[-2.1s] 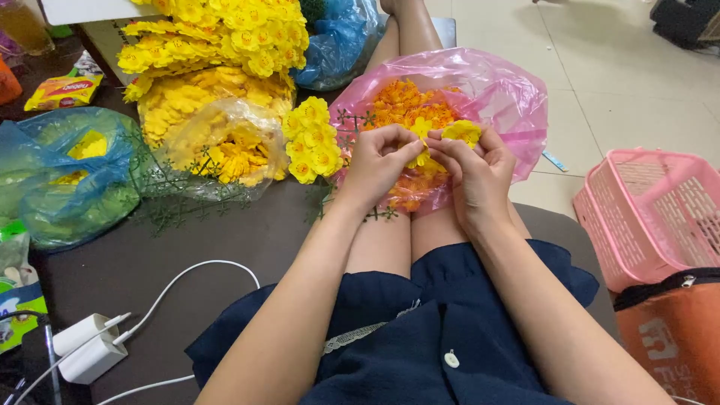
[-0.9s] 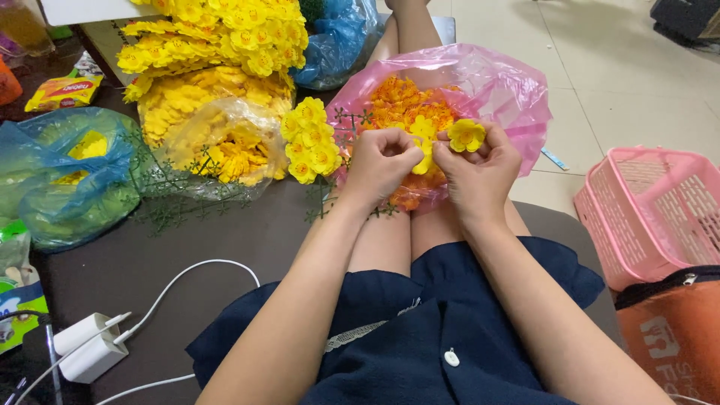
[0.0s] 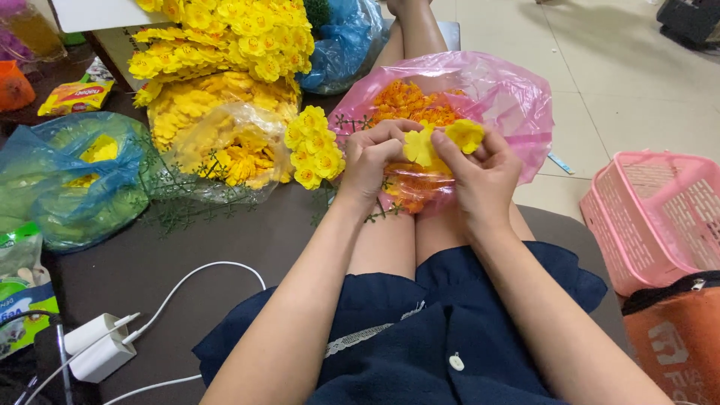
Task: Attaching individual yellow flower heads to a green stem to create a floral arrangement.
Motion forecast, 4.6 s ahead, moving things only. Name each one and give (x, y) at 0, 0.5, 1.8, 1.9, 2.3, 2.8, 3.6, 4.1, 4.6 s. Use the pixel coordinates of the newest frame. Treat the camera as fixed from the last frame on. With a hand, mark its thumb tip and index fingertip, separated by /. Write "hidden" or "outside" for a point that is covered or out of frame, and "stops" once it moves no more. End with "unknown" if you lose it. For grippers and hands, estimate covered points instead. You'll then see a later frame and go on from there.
yellow flower head: (465, 135) (472, 136) (426, 141) (422, 141) (421, 142) (424, 139) (425, 141) (433, 138) (427, 143)
yellow fabric petal layer: (419, 145) (429, 141) (420, 137) (418, 137) (420, 139) (423, 138) (424, 141) (431, 138) hidden
left hand: (401, 155)/(407, 154) (422, 138)/(425, 141) (408, 131)/(408, 129) (410, 133)/(409, 129) (413, 128)/(412, 127) (416, 129)/(416, 126) (415, 132)/(421, 130) (414, 137)/(409, 123) (414, 132)/(404, 118)
right hand: (435, 135)/(458, 121) (436, 139)/(467, 120) (422, 148)/(434, 134) (417, 148)/(429, 134) (414, 158)/(431, 144) (422, 150)/(437, 141) (416, 144)/(441, 129) (431, 140)/(454, 121) (422, 146)/(444, 127)

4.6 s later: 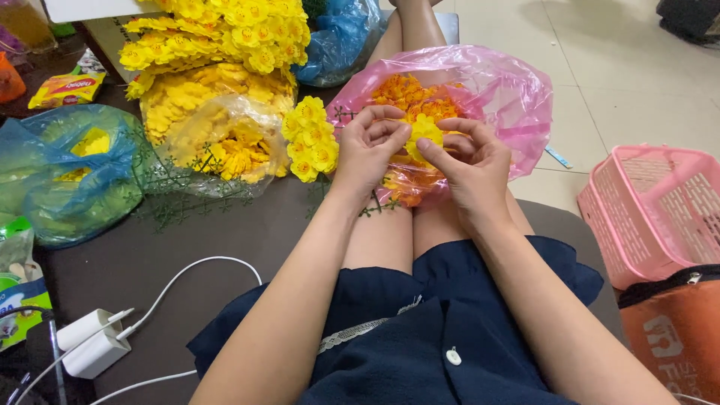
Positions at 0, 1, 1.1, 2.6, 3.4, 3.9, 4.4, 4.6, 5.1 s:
green stem with yellow flowers: (313, 141) (313, 141) (313, 141) (388, 97) (397, 99) (391, 99) (409, 107) (409, 107) (404, 100)
yellow flower head: (424, 136) (379, 173) (378, 173) (395, 156) (397, 157) (394, 155) stops
left hand: (411, 125)/(402, 111) (309, 170)/(299, 197) (319, 182)/(311, 199) (383, 152)/(387, 143) (382, 156)/(387, 142) (379, 156)/(382, 142) (376, 152)/(383, 138) stops
right hand: (420, 140)/(442, 120) (374, 183)/(386, 158) (374, 184)/(386, 158) (390, 163)/(403, 150) (400, 158)/(411, 154) (394, 155)/(405, 149) (392, 148)/(402, 147) (390, 148)/(397, 148) (392, 144)/(401, 144)

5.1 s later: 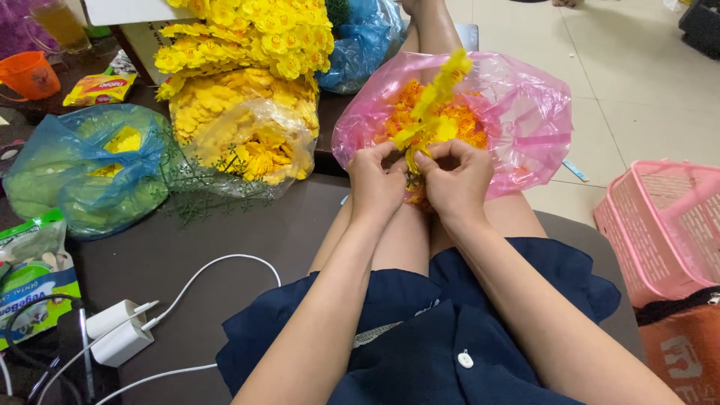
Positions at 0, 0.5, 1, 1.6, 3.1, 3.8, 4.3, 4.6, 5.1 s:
green stem with yellow flowers: (431, 108) (406, 99) (341, 97) (344, 115) (349, 125) stops
yellow flower head: (414, 156) (411, 146) (358, 132) (358, 150) (358, 168) stops
left hand: (405, 159)/(409, 143) (397, 155)/(400, 138) (345, 148)/(349, 132) (334, 158)/(325, 144) (432, 128)/(426, 130) (446, 139)/(438, 137) (447, 128)/(445, 135) stops
right hand: (416, 150)/(425, 150) (405, 146)/(422, 137) (480, 150)/(476, 138) (442, 98)/(437, 107) (453, 133)/(458, 122) (449, 150)/(444, 129) (454, 157)/(446, 129) stops

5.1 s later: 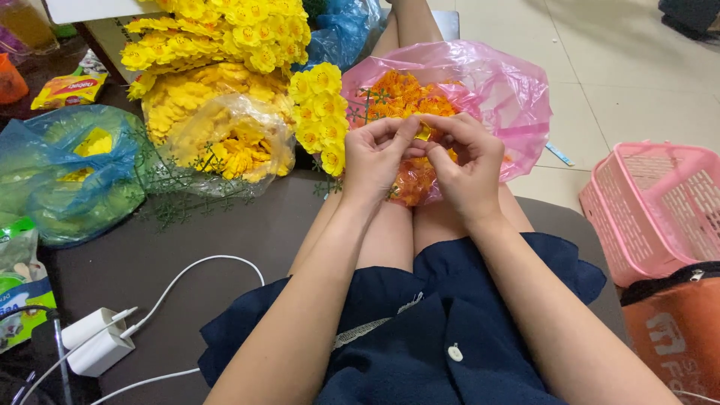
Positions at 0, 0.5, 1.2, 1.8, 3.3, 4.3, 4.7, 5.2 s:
left hand: (420, 113)/(422, 122) (419, 113)/(420, 124) (420, 113)/(422, 127) (416, 112)/(420, 126) (419, 131)/(412, 136) stops
right hand: (431, 145)/(422, 115) (430, 145)/(421, 114) (432, 145)/(423, 116) (431, 145)/(423, 117) (430, 125)/(427, 130) (431, 129)/(428, 130) (432, 128)/(429, 130) (422, 129)/(420, 137)

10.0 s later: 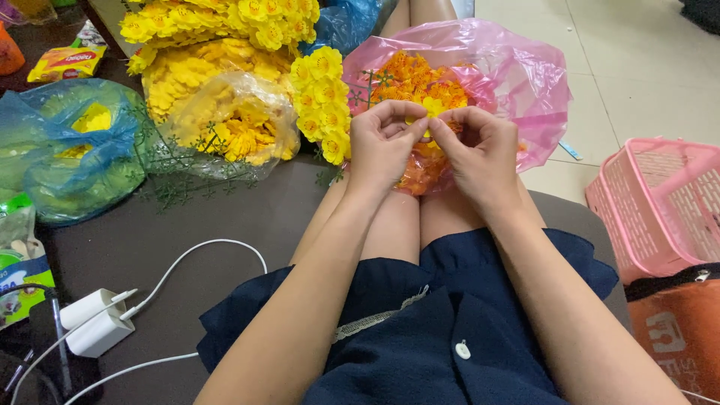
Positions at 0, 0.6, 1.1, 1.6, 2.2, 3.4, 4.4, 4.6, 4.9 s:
yellow fabric petal layer: (431, 115) (431, 118) (433, 118) (433, 118) (433, 117) (435, 114) (451, 108) (452, 103) (455, 100)
left hand: (428, 120)/(424, 107) (421, 119)/(419, 105) (429, 117)/(422, 109) (430, 120)/(423, 110) (429, 121)/(423, 111) (442, 119)/(431, 114) (402, 115)/(401, 122) (404, 108)/(407, 113) (420, 84)/(431, 80)
right hand: (431, 116)/(434, 117) (441, 113)/(434, 122) (441, 113)/(435, 124) (441, 113)/(435, 125) (442, 112)/(436, 125) (445, 114)/(438, 121) (476, 102)/(469, 108) (475, 98)/(467, 101) (481, 97)/(473, 100)

